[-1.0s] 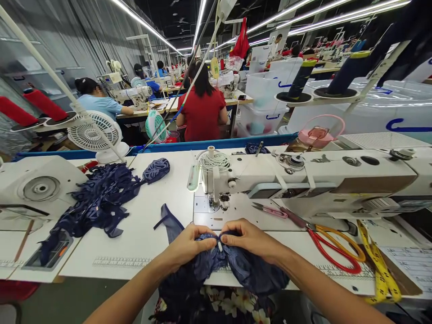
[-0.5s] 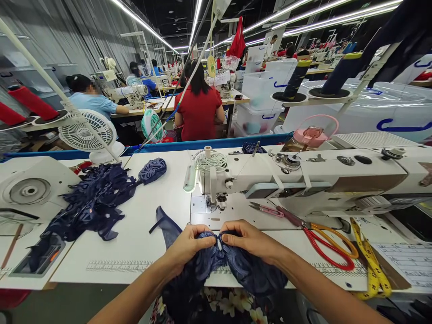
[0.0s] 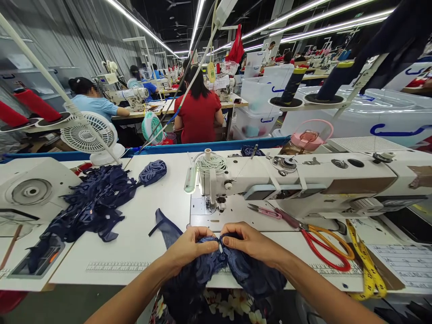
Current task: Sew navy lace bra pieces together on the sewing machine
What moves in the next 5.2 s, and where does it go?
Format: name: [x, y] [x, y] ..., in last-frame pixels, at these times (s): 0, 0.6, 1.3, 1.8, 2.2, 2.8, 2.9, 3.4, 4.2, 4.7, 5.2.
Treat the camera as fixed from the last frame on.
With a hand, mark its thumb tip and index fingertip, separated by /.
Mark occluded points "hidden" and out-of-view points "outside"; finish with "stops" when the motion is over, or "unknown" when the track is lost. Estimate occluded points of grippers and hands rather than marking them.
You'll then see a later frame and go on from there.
navy lace bra: [220, 258] [168, 267] [173, 268] [179, 270] [184, 273] [147, 266] [174, 256] [197, 247] [197, 241] [199, 235] [200, 233]
left hand: [221, 244]/[217, 245] [164, 240]/[167, 241] [171, 236]/[174, 244] [176, 236]/[179, 243] [176, 238]/[179, 245] [164, 221]/[168, 227] [189, 214]/[192, 218] [202, 223]/[206, 216] [202, 226]/[207, 219] [202, 220]/[208, 214] [203, 217]/[208, 215]
right hand: [220, 239]/[224, 245] [183, 248]/[176, 236] [187, 234]/[183, 233] [192, 245]/[195, 248] [198, 240]/[199, 244] [161, 245]/[172, 249] [189, 234]/[196, 238] [209, 229]/[207, 227] [222, 216]/[210, 213] [224, 213]/[218, 215] [225, 215]/[222, 221]

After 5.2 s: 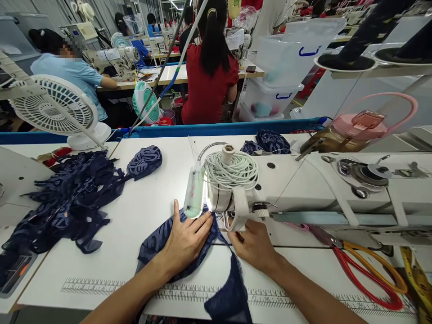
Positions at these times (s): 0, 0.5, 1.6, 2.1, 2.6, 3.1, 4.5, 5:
navy lace bra: [203, 250] [196, 250] [202, 232] [205, 231] [206, 227] [207, 225] [204, 224] [207, 231]
left hand: [207, 230]/[213, 225] [210, 247]/[215, 230] [207, 232]/[216, 231] [205, 224]/[214, 221] [206, 230]/[217, 228] [204, 233]/[215, 231] [206, 239]/[216, 232] [200, 229]/[214, 224]
right hand: [236, 227]/[231, 233] [227, 250]/[224, 237] [236, 249]/[221, 250] [240, 246]/[217, 241] [239, 253]/[216, 247] [237, 254]/[216, 247] [239, 256]/[215, 249] [241, 250]/[213, 239]

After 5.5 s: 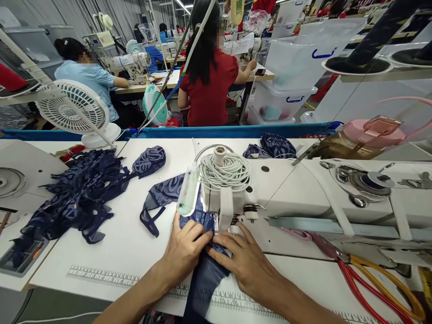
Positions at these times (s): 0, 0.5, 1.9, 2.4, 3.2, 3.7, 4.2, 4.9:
navy lace bra: [200, 227] [193, 222] [191, 215] [190, 211] [171, 197] [161, 190] [147, 233] [161, 283]
left hand: [202, 232]/[212, 231] [203, 232]/[213, 228] [202, 231]/[212, 229] [204, 229]/[213, 228] [196, 228]/[211, 227] [192, 210]/[201, 211] [145, 264]/[165, 262] [160, 214]/[171, 213]
right hand: [234, 258]/[207, 248] [237, 254]/[209, 242] [234, 252]/[211, 242] [232, 251]/[211, 239] [236, 236]/[214, 225] [238, 232]/[221, 231] [183, 251]/[150, 248] [184, 280]/[185, 257]

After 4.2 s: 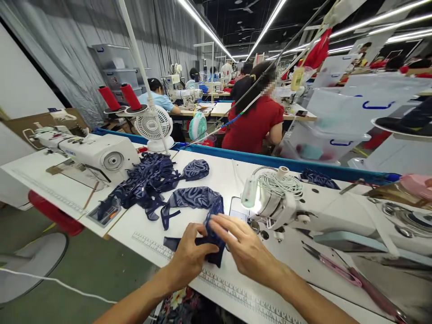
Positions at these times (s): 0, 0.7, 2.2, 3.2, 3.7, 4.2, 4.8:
navy lace bra: [206, 221] [212, 264] [220, 226] [203, 247] [202, 249] [204, 253] [201, 254]
pink thread snips: [333, 266] [333, 266] [333, 266] [333, 266] [328, 260] [257, 262] [291, 247]
left hand: [201, 244]/[217, 247] [217, 210]/[224, 212] [244, 236]/[249, 233] [225, 257]/[235, 243] [225, 259]/[235, 245] [227, 263]/[235, 246] [230, 265]/[236, 248]
right hand: [233, 244]/[212, 229] [230, 270]/[229, 254] [257, 267]/[247, 252] [249, 247]/[239, 240] [338, 270]/[324, 255] [265, 264]/[265, 269] [293, 249]/[296, 245]

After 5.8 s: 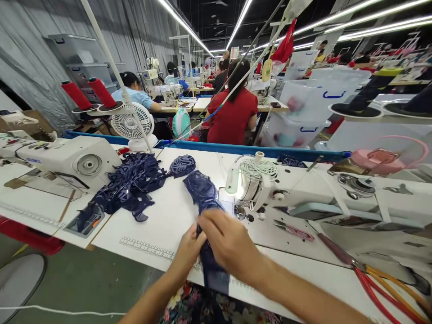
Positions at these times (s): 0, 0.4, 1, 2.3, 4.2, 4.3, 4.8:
navy lace bra: [211, 225] [212, 219] [216, 217] [221, 213] [149, 280] outside outside
left hand: [205, 233]/[206, 223] [221, 238]/[227, 225] [238, 237]/[232, 206] [228, 222]/[238, 213] [168, 289]/[165, 272] outside [180, 315]/[183, 302]
right hand: [210, 228]/[196, 222] [239, 257]/[227, 252] [248, 234]/[245, 238] [249, 233]/[239, 227] [204, 299]/[194, 260] outside outside

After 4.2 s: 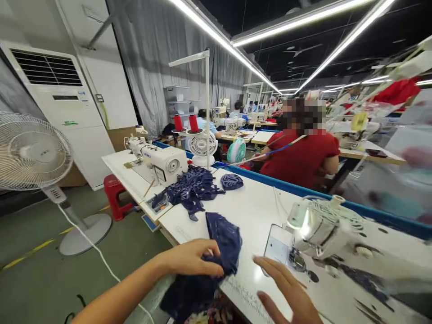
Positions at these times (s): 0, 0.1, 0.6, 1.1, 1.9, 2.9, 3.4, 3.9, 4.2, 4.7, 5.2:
navy lace bra: [209, 261] [203, 318] outside outside [291, 305] [293, 301] [292, 302] [296, 302] [295, 300] [292, 297] [290, 300]
left hand: [224, 276]/[221, 265] outside/[231, 323] [228, 309]/[230, 302] [254, 319]/[262, 296] [284, 287]/[283, 280] outside/[311, 319] outside/[311, 321] outside/[310, 313] [302, 321]/[300, 296] [301, 317]/[298, 294] outside/[306, 305]
right hand: [254, 309]/[249, 269] outside/[237, 313] outside outside [308, 309]/[299, 310] [302, 288]/[302, 289] [300, 282]/[297, 284] [318, 297]/[305, 292] [314, 306]/[297, 290] [319, 304]/[297, 287] [290, 274]/[298, 282]

